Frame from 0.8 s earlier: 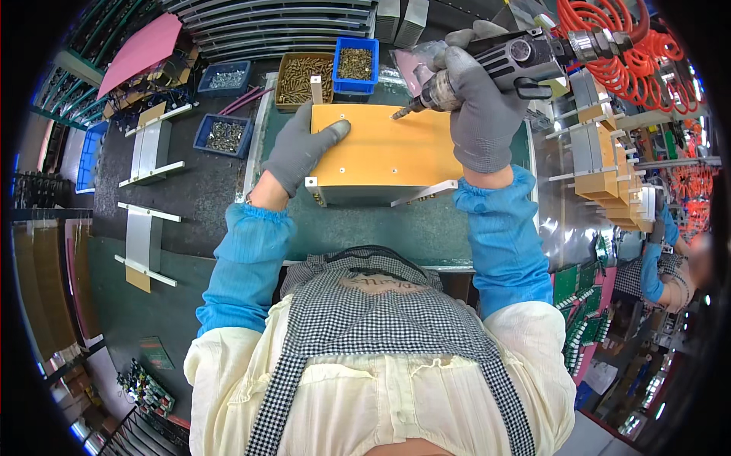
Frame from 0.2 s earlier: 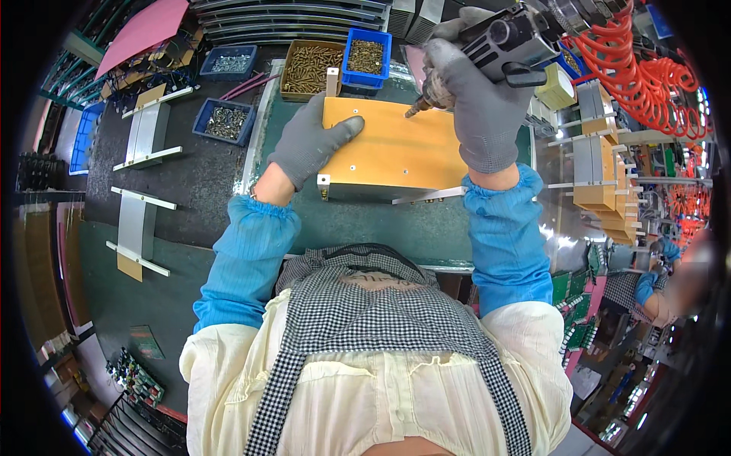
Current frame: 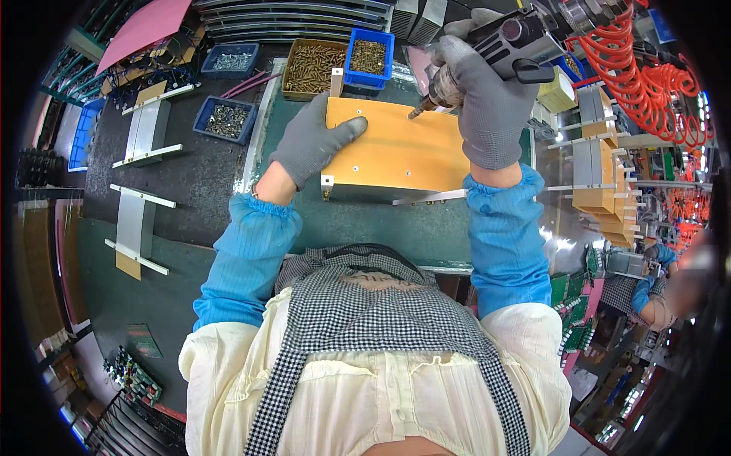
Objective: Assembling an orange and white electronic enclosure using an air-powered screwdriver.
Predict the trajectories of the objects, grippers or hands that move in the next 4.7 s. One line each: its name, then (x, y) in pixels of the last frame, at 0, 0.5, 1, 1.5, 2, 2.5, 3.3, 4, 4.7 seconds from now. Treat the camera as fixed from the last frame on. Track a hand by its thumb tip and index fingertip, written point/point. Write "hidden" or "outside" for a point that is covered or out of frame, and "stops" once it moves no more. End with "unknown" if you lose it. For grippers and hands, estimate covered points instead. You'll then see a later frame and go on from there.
air-powered screwdriver: (500, 52) (478, 46) (561, 94) (473, 102) (473, 107) (452, 118) (479, 113) (444, 56) (413, 27)
left hand: (360, 123)/(343, 106) (360, 122)/(343, 106) (287, 107)/(297, 100) (290, 121)/(313, 130) (299, 110)/(318, 129) (323, 134)/(335, 140) (304, 115)/(331, 144) (323, 121)/(321, 110) (333, 129)/(331, 114)
right hand: (452, 42)/(467, 22) (432, 42)/(449, 23) (543, 55)/(553, 28) (450, 72)/(477, 22) (427, 88)/(452, 33) (383, 116)/(406, 63) (429, 81)/(447, 18) (394, 39)/(432, 10) (362, 30)/(378, 8)

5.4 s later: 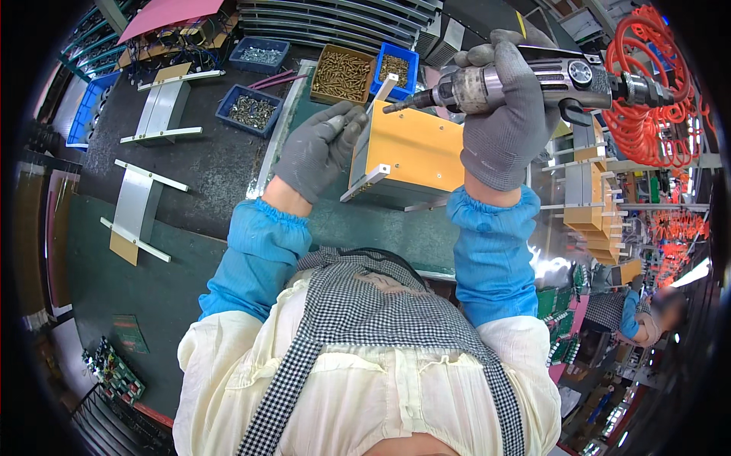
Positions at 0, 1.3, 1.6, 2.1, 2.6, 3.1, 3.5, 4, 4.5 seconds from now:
air-powered screwdriver: (520, 85) (524, 99) (525, 101) (526, 106) (555, 152) (546, 147) (629, 179) (462, 238) (468, 248)
left hand: (335, 122)/(345, 106) (353, 117)/(367, 115) (353, 111)/(372, 119) (365, 121)/(376, 134) (381, 138)/(365, 126) (382, 140)/(365, 126) (352, 135)/(355, 129) (310, 185)/(316, 175) (328, 188)/(349, 205)
right hand: (506, 50)/(510, 33) (512, 72)/(527, 52) (512, 74)/(519, 56) (518, 76)/(521, 61) (512, 127)/(534, 115) (490, 125)/(513, 105) (581, 146)/(596, 133) (449, 249)/(464, 235) (479, 229)/(482, 212)

